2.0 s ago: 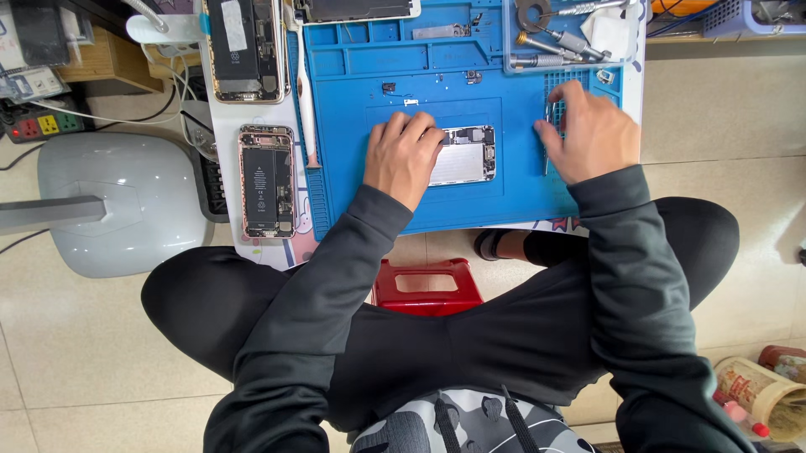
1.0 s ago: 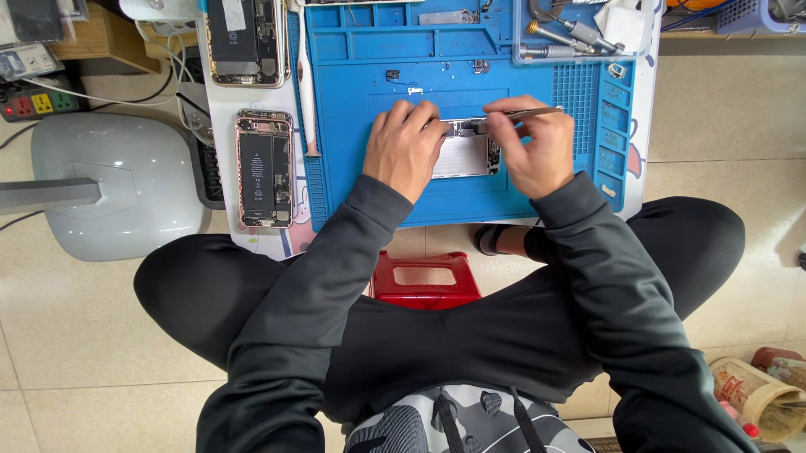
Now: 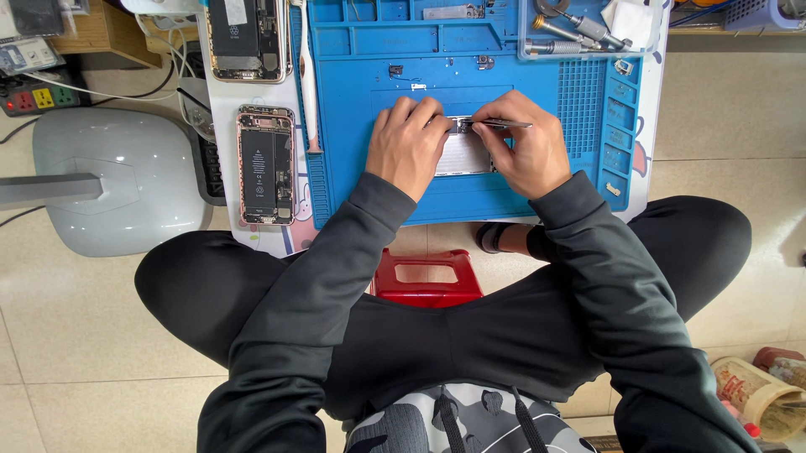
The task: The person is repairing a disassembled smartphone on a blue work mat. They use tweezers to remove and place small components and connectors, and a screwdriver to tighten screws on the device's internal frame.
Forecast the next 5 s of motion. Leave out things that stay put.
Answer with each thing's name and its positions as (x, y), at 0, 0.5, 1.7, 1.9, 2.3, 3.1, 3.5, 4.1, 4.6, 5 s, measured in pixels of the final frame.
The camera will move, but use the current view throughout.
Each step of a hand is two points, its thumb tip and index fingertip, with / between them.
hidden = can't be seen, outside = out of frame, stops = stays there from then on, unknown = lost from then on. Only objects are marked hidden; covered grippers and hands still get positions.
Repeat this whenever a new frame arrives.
curved metal tweezers: (500, 123) (503, 120) (512, 114) (515, 112) (522, 108) (547, 143) (543, 145) (539, 148) (538, 156) (566, 142)
left hand: (446, 130)/(445, 130) (446, 130)/(446, 129) (454, 134)/(452, 122) (460, 130)/(462, 129) (461, 130)/(462, 131) (471, 129)/(471, 123) (468, 133)/(471, 125) (466, 131)/(472, 124) (470, 133)/(476, 125) (456, 147)/(463, 115)
right hand: (478, 121)/(476, 119) (479, 119)/(478, 117) (484, 118)/(481, 119) (488, 119)/(481, 121) (491, 117)/(485, 122) (498, 131)/(498, 132) (496, 134)/(493, 137) (495, 132)/(494, 139) (497, 139)/(495, 146) (545, 139)/(544, 133)

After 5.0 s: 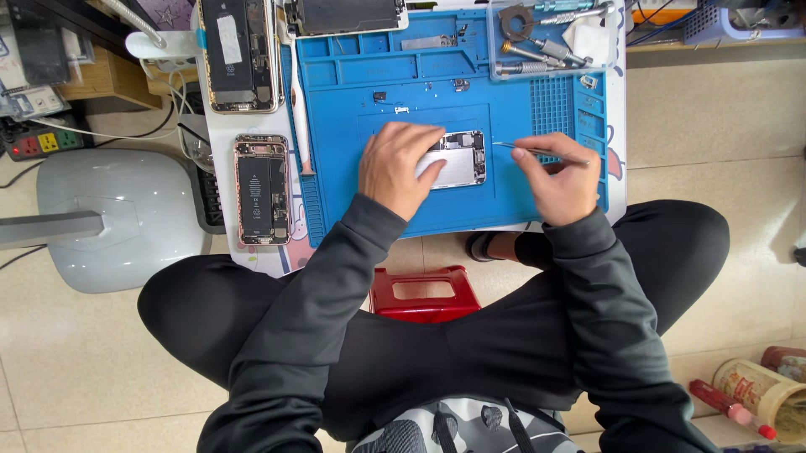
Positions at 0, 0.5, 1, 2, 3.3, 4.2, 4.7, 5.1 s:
curved metal tweezers: (539, 151) (538, 155) (556, 145) (483, 125) (486, 121) (489, 149) (481, 128) (477, 152)
left hand: (438, 162)/(443, 132) (431, 144)/(436, 140) (428, 146)/(438, 137) (435, 143)/(431, 140) stops
right hand: (519, 149)/(518, 144) (517, 153)/(517, 145) (527, 144)/(531, 136) (465, 125)/(455, 131) (462, 128)/(456, 130) (466, 136)/(462, 143) (491, 149)/(478, 142) (470, 150)/(468, 132)

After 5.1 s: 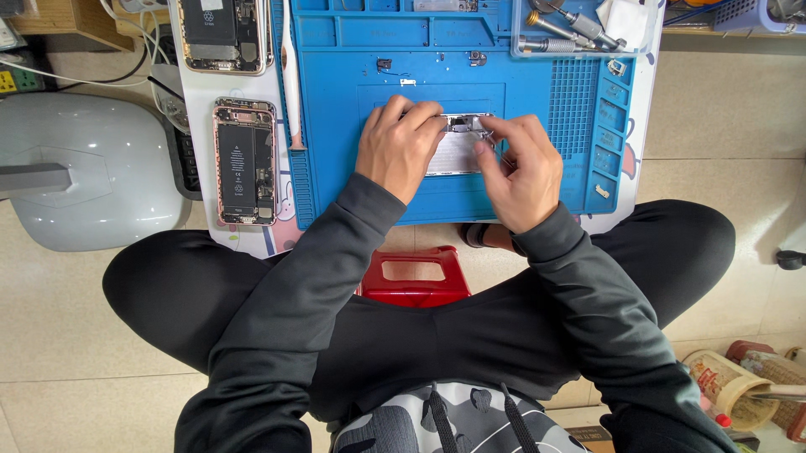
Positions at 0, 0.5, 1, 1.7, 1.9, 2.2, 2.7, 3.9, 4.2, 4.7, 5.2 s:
curved metal tweezers: (491, 142) (478, 151) (480, 151) (474, 154) (474, 155) (472, 152) (470, 151) (436, 150) (435, 153) (439, 153) (433, 145)
open silver phone housing: (447, 145) (444, 145) (446, 146) (443, 145) (443, 145) (443, 146) (444, 146) (425, 146) stops
left hand: (445, 127)/(442, 121) (446, 126)/(442, 122) (447, 127)/(441, 121) (447, 126)/(443, 120) (448, 126)/(443, 120) (448, 126)/(443, 122) (448, 126)/(443, 122) (377, 180)/(366, 168) (394, 187)/(372, 158) (389, 172)/(381, 157) (389, 171)/(380, 159)
right hand: (483, 139)/(484, 118) (471, 147)/(471, 144) (472, 147)/(471, 143) (469, 150)/(470, 148) (471, 152)/(471, 150) (469, 150)/(469, 145) (469, 152)/(469, 145) (442, 147)/(434, 125) (445, 152)/(436, 125) (439, 148)/(439, 123) (429, 143)/(433, 119)

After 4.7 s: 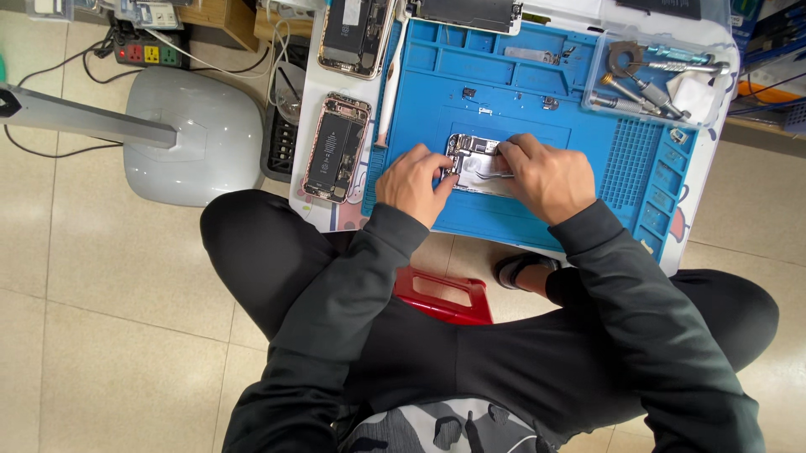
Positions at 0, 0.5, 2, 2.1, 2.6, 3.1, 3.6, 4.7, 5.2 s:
curved metal tweezers: (500, 175) (496, 167) (515, 199) (510, 203) (501, 204) (502, 200) (502, 196) (576, 156) (600, 146)
L-shaped phone logic board: (482, 147) (480, 146) (482, 174) (478, 178) (470, 195) (472, 194) (474, 195) (545, 145) (569, 134)
left hand: (452, 181)/(448, 168) (453, 179)/(448, 168) (470, 167)/(470, 161) (470, 169)/(469, 165) (478, 173)/(475, 161) (472, 169)/(467, 162) (473, 167)/(466, 167) (478, 175)/(471, 175) (481, 165)/(484, 163)
right hand: (501, 172)/(506, 149) (493, 164)/(503, 143) (492, 202)/(491, 198) (487, 207)/(485, 202) (477, 206)/(471, 210) (479, 206)/(472, 209) (484, 208)/(474, 213) (555, 166)/(539, 171) (578, 154)/(562, 156)

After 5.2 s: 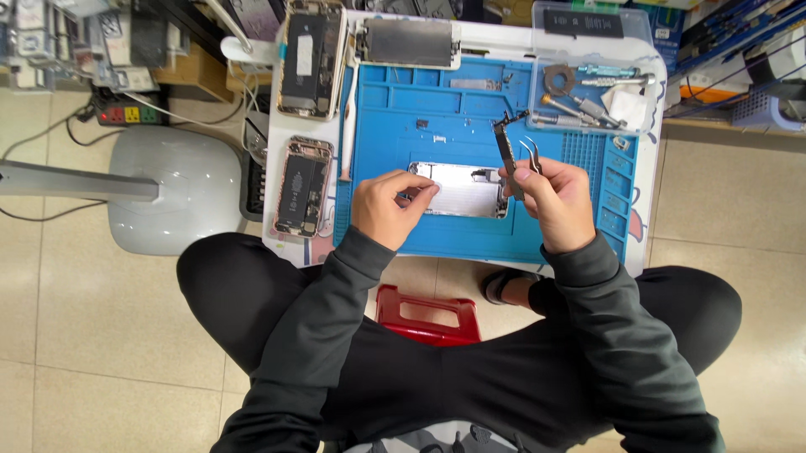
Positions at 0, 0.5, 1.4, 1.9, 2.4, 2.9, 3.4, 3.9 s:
curved metal tweezers: (535, 160) (556, 147) (541, 152) (542, 155) (545, 156) (542, 154) (534, 154) (536, 155)
L-shaped phone logic board: (506, 152) (527, 139) (513, 140) (511, 141) (514, 140) (511, 139) stops
small black flex cable: hidden hidden (438, 141) (439, 147) (446, 150) (454, 154) stops
left hand: (431, 189)/(433, 186) (458, 165)/(464, 164) (433, 152)/(439, 142) (439, 157)/(443, 139) (460, 161)/(461, 155) (456, 151)/(449, 155) (456, 143)/(445, 152) (469, 173)/(456, 163)
right hand: (516, 169)/(504, 172) (535, 156)/(525, 158) (517, 160)/(510, 162) (514, 160)/(509, 163) stops

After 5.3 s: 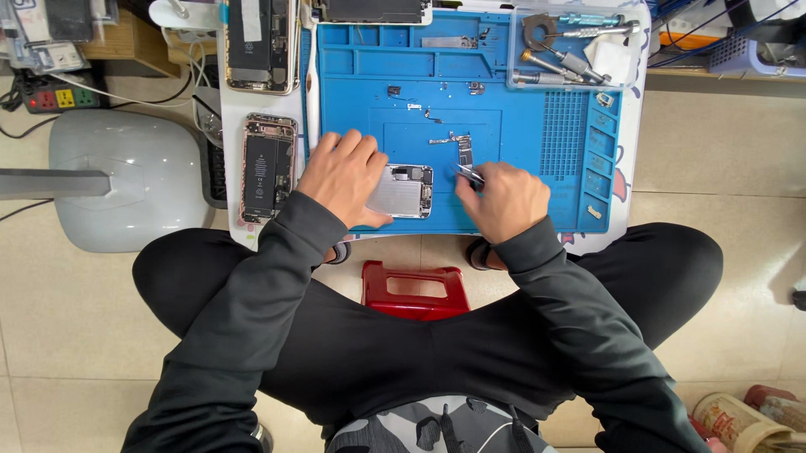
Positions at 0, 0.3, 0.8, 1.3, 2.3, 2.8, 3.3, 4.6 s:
curved metal tweezers: (472, 176) (535, 122) (549, 122) (566, 137) (566, 137) (566, 137) (566, 137) hidden
gray precision screwdriver: (574, 64) (574, 64) (574, 64) (576, 62) (502, 114) (499, 118) (498, 118) (491, 117)
left hand: (388, 217)/(378, 165) (442, 212)/(431, 156) (484, 206)/(468, 144) (472, 197)/(466, 136) (465, 197)/(467, 145) stops
right hand: (464, 180)/(479, 175) (532, 125)/(532, 119) (558, 116)/(560, 113) (578, 66)/(590, 58) (483, 121)/(485, 116) (480, 125)/(483, 116) (480, 125)/(483, 116) (477, 127)/(484, 104)

